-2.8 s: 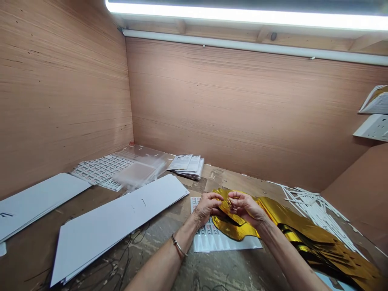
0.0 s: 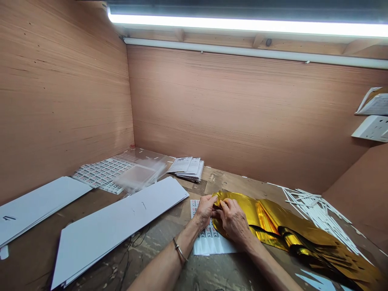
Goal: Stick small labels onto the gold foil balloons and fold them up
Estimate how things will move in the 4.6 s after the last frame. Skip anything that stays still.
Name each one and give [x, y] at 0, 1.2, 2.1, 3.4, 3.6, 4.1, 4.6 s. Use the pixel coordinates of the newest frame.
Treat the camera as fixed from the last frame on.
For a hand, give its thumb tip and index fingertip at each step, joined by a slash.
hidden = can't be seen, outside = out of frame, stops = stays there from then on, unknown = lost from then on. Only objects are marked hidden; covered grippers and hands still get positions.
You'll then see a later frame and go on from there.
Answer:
white sheet of small labels: [215, 240] [215, 240] [214, 252] [218, 249] stops
left hand: [220, 195]/[220, 201] [223, 201]/[223, 200] [221, 200]/[220, 201] [221, 201]/[220, 202] [221, 200]/[218, 202] [223, 203]/[224, 201] [223, 207]/[221, 206]
right hand: [221, 210]/[220, 207] [316, 213]/[318, 204] [222, 253]/[215, 248] [220, 235]/[223, 237] [222, 219]/[225, 217] [230, 202]/[229, 199] [227, 202]/[227, 200]

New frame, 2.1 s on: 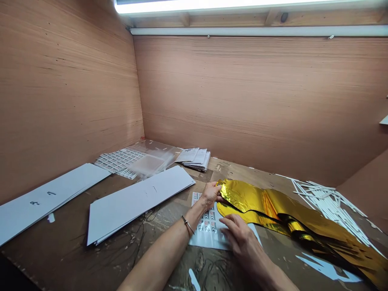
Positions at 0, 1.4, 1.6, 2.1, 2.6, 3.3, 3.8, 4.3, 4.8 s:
left hand: [226, 187]/[225, 188] [225, 188]/[225, 189] [225, 187]/[223, 189] [228, 189]/[229, 189] [227, 193]/[226, 192] [228, 192]/[225, 192] [224, 185]/[214, 177] [226, 186]/[227, 183] [226, 184]/[225, 188]
right hand: [225, 231]/[218, 228] [223, 217]/[226, 218] [226, 203]/[229, 202] [234, 188]/[233, 186] [231, 188]/[231, 187] [228, 189]/[232, 194] [228, 186]/[232, 191] [228, 187]/[230, 191] [228, 198]/[225, 194]

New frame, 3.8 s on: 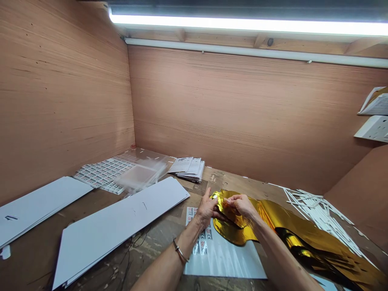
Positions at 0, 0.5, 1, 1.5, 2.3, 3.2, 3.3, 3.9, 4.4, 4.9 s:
left hand: [220, 198]/[210, 189] [223, 200]/[223, 195] [223, 198]/[221, 202] stops
right hand: [224, 199]/[229, 205] [224, 200]/[227, 204] [224, 213]/[221, 207] [224, 203]/[228, 210] unknown

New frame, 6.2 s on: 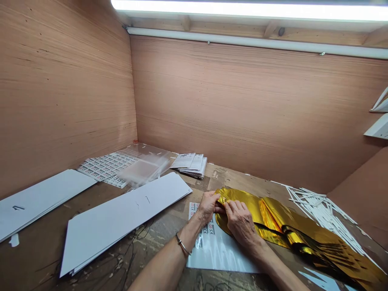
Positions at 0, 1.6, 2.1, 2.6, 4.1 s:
right hand: [229, 210]/[225, 209] [218, 228]/[209, 221] [217, 227]/[216, 229] [227, 200]/[230, 199] [228, 202]/[232, 209]

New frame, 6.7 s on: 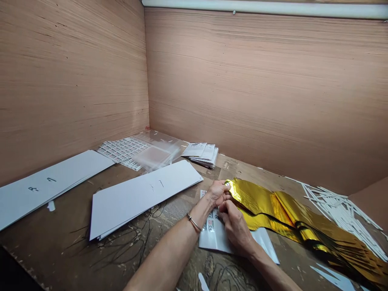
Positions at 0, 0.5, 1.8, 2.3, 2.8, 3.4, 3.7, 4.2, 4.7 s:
right hand: [223, 212]/[222, 214] [242, 186]/[245, 186] [243, 198]/[239, 200] [245, 188]/[246, 195] [355, 211]/[356, 209] [217, 224]/[210, 220] [215, 220]/[209, 222] [219, 223]/[216, 221] [218, 225]/[217, 229]

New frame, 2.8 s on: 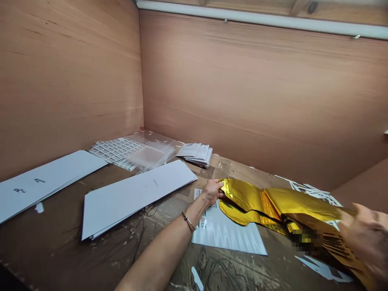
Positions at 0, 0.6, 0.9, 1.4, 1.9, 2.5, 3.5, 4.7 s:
stack of gold foil balloons: [276, 208] [268, 206] [269, 206] [269, 206] [270, 206] [274, 204] stops
right hand: [332, 203]/[333, 202] [210, 220]/[204, 217] [208, 217]/[203, 219] [212, 220]/[209, 217] [211, 221]/[210, 225] [232, 185]/[235, 182] [233, 185]/[235, 182] [230, 185]/[232, 183]

